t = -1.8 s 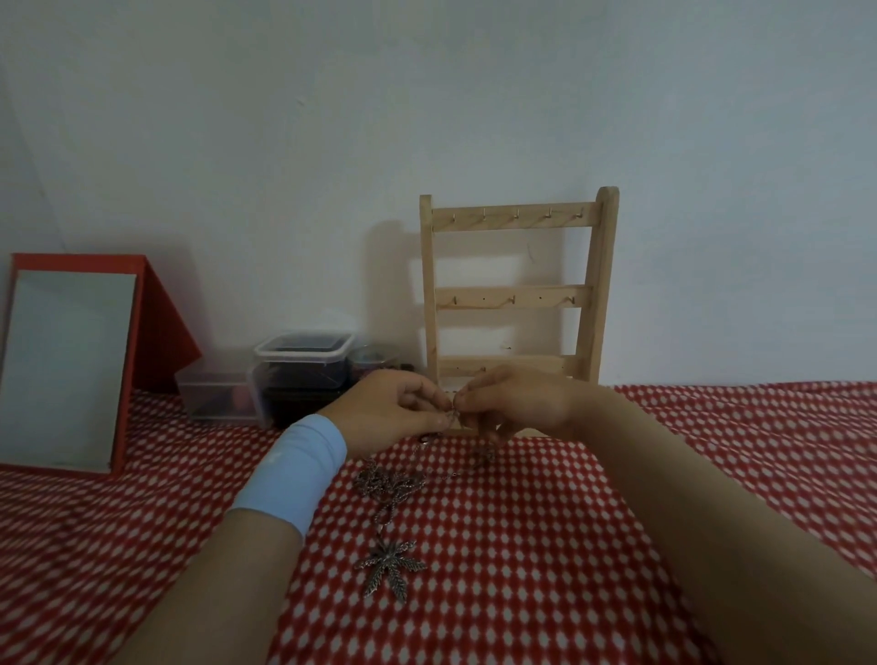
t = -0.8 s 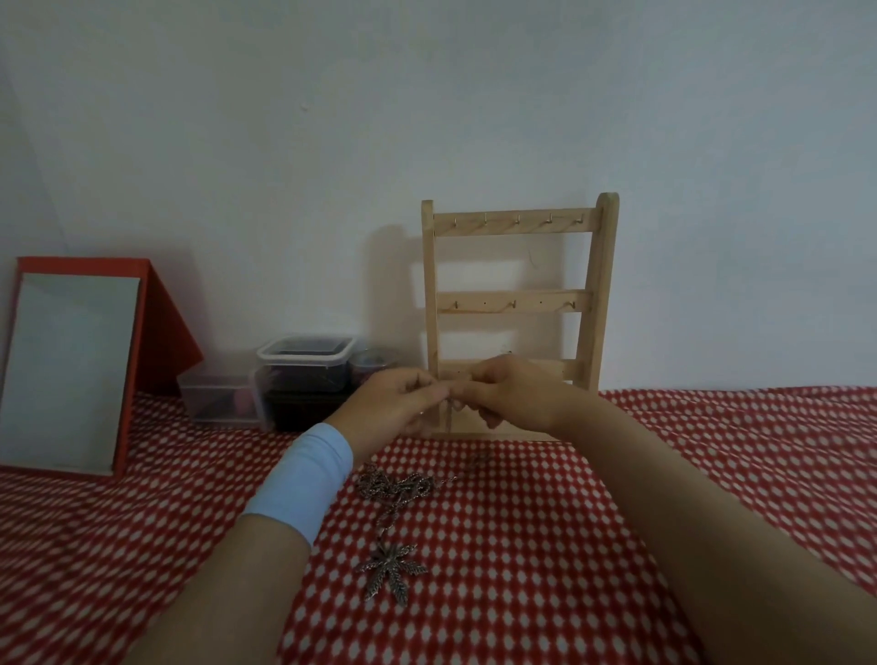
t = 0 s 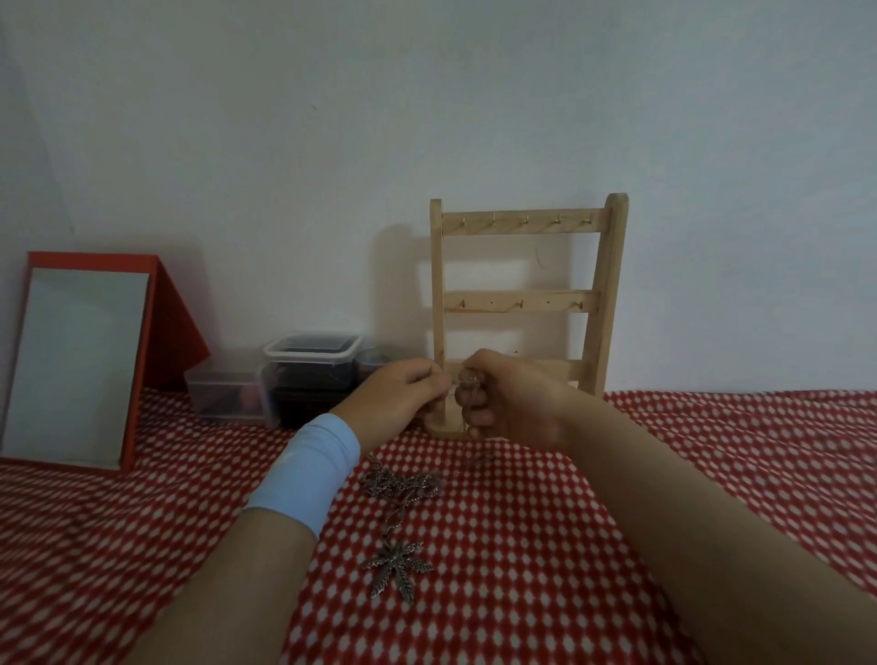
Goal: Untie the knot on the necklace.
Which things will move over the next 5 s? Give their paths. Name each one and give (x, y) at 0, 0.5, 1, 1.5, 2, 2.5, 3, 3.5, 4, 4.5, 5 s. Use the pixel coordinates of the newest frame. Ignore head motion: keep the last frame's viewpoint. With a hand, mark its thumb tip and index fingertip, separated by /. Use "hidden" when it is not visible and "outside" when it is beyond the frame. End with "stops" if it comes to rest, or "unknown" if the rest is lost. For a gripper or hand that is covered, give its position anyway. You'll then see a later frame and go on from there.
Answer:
left hand: (449, 373)/(449, 399) (425, 365)/(433, 390) (431, 376)/(437, 382) (418, 380)/(423, 384) (435, 391)/(443, 388) (444, 394)/(443, 383) (431, 400)/(439, 389) (442, 386)/(463, 393) (421, 407)/(435, 415) (423, 413)/(409, 438) (472, 392)/(480, 420)
right hand: (461, 366)/(472, 386) (464, 376)/(475, 394) (458, 356)/(452, 370) (475, 336)/(474, 351) (441, 384)/(416, 376) (438, 398)/(422, 390) (434, 406)/(437, 409) (490, 329)/(484, 341) (517, 343)/(516, 345) (499, 371)/(484, 389) (481, 405)/(446, 400)

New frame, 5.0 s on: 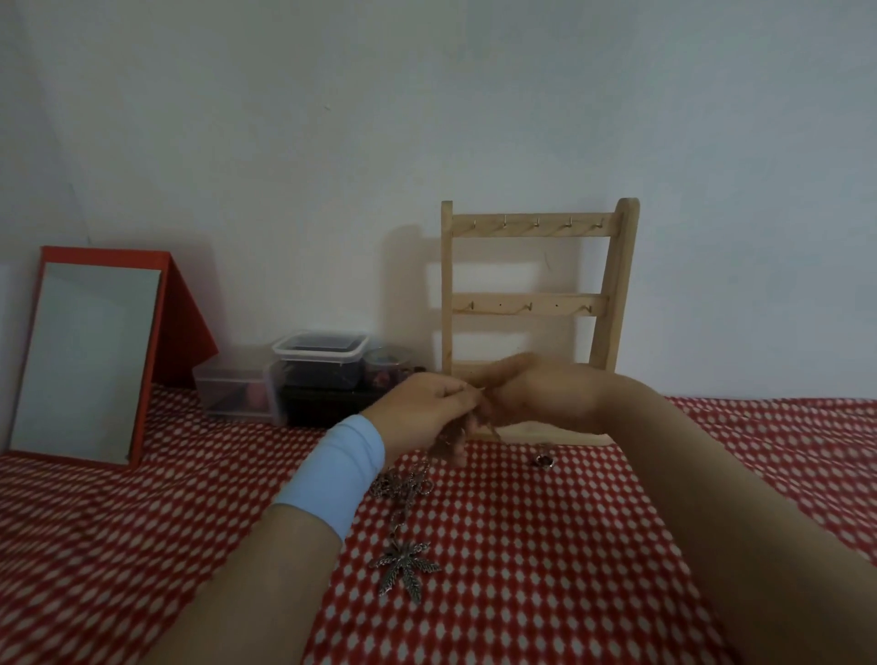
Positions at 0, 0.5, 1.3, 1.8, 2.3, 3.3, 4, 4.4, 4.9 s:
tangled silver necklaces with leaf and ring pendants: (414, 484) (425, 487) (418, 482) (413, 475) (421, 468) (409, 454) (422, 457) (416, 454) (414, 463)
left hand: (482, 394)/(490, 422) (469, 447)/(463, 476) (439, 423)/(426, 446) (435, 404)/(435, 417) (436, 398)/(436, 414) (433, 384)/(437, 392) (436, 379)/(439, 406) (429, 363)/(432, 397) (425, 367)/(422, 402)
right hand: (490, 407)/(455, 402) (507, 455)/(515, 461) (456, 407)/(457, 423) (446, 420)/(442, 420) (454, 388)/(444, 409) (459, 380)/(451, 405) (447, 385)/(441, 404) (442, 376)/(442, 396) (461, 357)/(459, 395)

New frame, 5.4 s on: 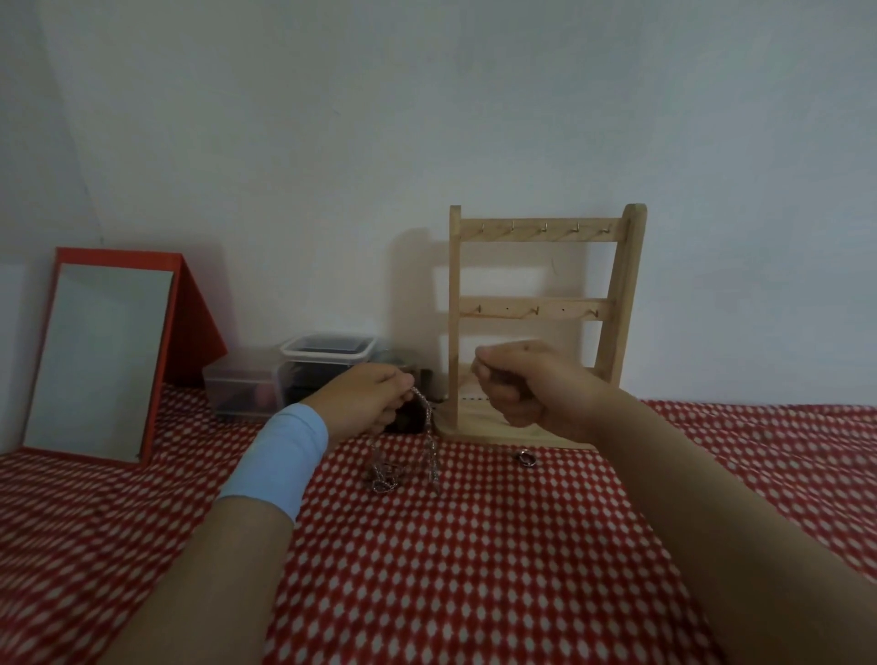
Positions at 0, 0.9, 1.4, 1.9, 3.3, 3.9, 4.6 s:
tangled silver necklaces with leaf and ring pendants: (418, 457) (414, 449) (434, 459) (436, 475) (430, 483) (429, 465) (436, 460)
left hand: (410, 376)/(410, 405) (427, 399)/(424, 423) (454, 416)/(456, 448) (441, 453)/(446, 443) (441, 427)/(438, 443) (448, 413)/(460, 415) (447, 403)/(456, 417)
right hand: (480, 346)/(489, 379) (468, 401)/(468, 405) (466, 359)/(463, 381) (478, 405)/(483, 424) (456, 476)/(440, 471) (452, 445)/(457, 446) (454, 422)/(463, 435)

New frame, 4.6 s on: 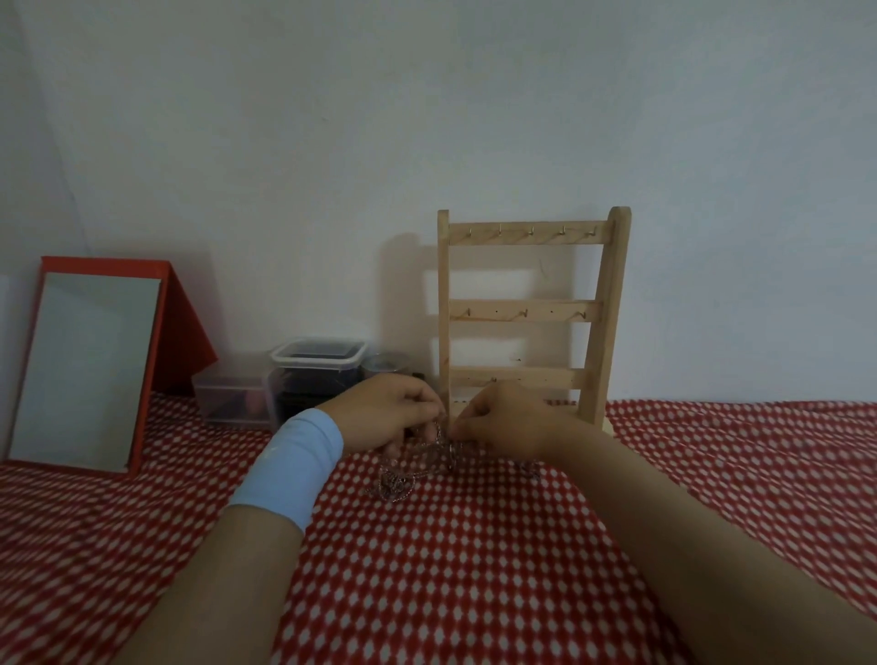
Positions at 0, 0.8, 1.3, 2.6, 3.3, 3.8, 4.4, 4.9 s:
tangled silver necklaces with leaf and ring pendants: (428, 463) (437, 452) (427, 444) (409, 484) (417, 518) (438, 528) (430, 482) (417, 483)
left hand: (437, 406)/(446, 421) (445, 471)/(441, 492) (431, 390)/(426, 403) (347, 503)/(349, 465) (396, 497)/(390, 475) (418, 497)/(419, 488) (439, 420)/(447, 421) (404, 427)/(414, 440)
right hand: (445, 425)/(454, 438) (458, 400)/(456, 417) (447, 378)/(438, 397) (451, 427)/(439, 469) (444, 492)/(437, 489) (423, 469)/(428, 481) (440, 446)/(427, 445) (477, 365)/(467, 379)

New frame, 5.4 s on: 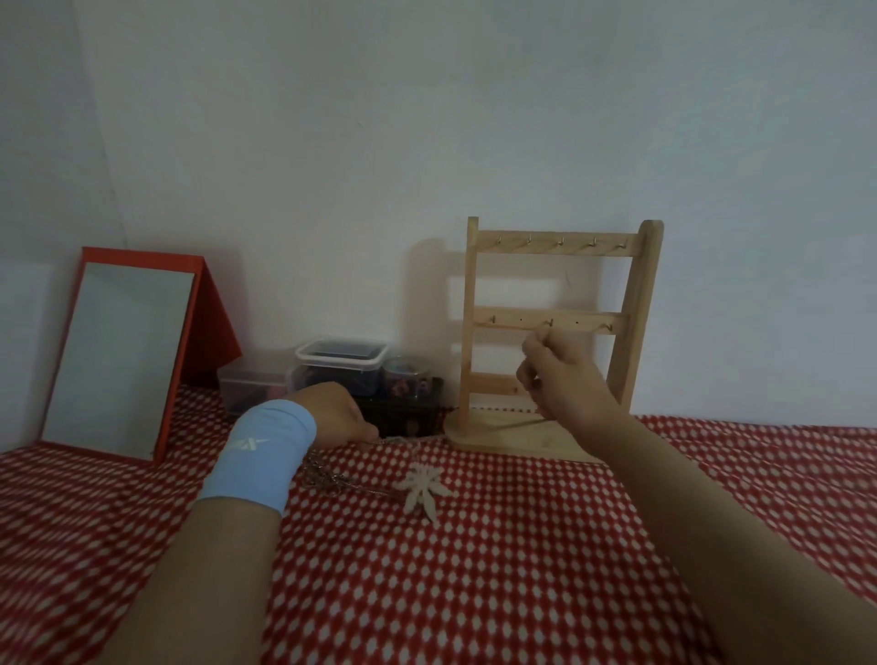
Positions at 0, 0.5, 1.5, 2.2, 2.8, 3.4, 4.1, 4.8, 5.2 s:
tangled silver necklaces with leaf and ring pendants: (404, 473) (410, 487) (437, 470) (437, 466) (452, 464) (461, 460) (455, 458) (439, 470) (424, 467)
left hand: (382, 429)/(366, 444) (401, 460)/(405, 462) (442, 409)/(451, 420) (446, 412)/(448, 412) (464, 415)/(462, 404) (460, 418)/(460, 425) (459, 421)/(466, 435) (436, 429)/(440, 437) (413, 425)/(404, 445)
right hand: (531, 339)/(526, 360) (470, 480)/(476, 476) (472, 390)/(471, 407) (452, 403)/(443, 390) (464, 393)/(460, 405) (497, 344)/(495, 378) (513, 335)/(512, 353) (484, 370)/(507, 377) (476, 447)/(486, 454)

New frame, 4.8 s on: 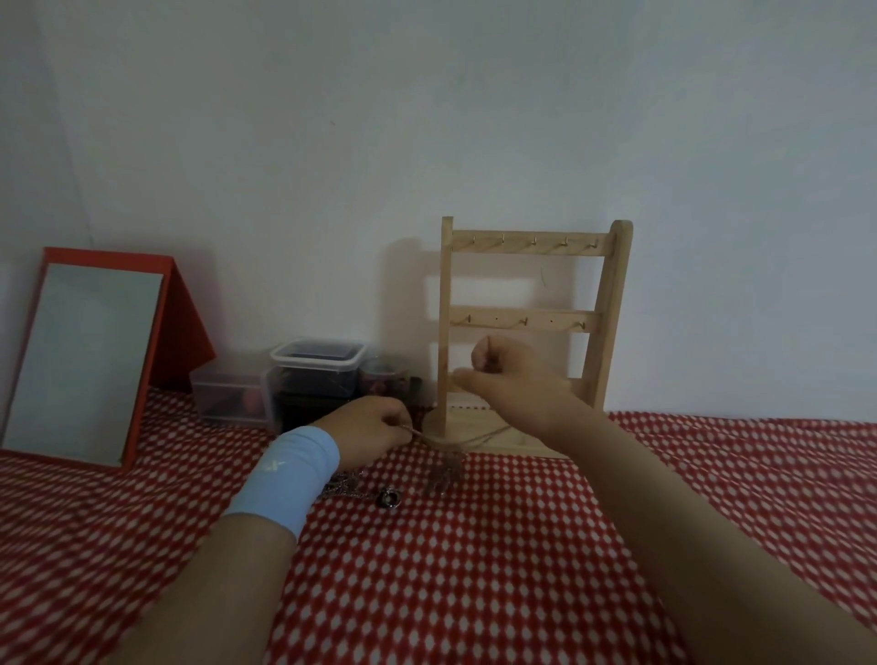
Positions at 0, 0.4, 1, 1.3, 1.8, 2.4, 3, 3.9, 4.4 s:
tangled silver necklaces with leaf and ring pendants: (414, 470) (399, 468) (427, 438) (415, 438) (396, 439) (399, 438) (402, 458) (408, 449) (426, 470)
left hand: (412, 429)/(416, 437) (389, 425)/(380, 446) (448, 475)/(434, 440) (409, 422)/(422, 412) (391, 385)/(407, 400) (398, 375)/(406, 401) (421, 386)/(424, 402) (395, 412)/(404, 415) (372, 489)/(349, 479)
right hand: (458, 369)/(481, 375) (451, 446)/(462, 452) (455, 379)/(449, 406) (464, 372)/(469, 398) (443, 391)/(439, 414) (443, 400)/(459, 429) (426, 399)/(423, 423) (465, 352)/(453, 367) (476, 350)/(464, 371)

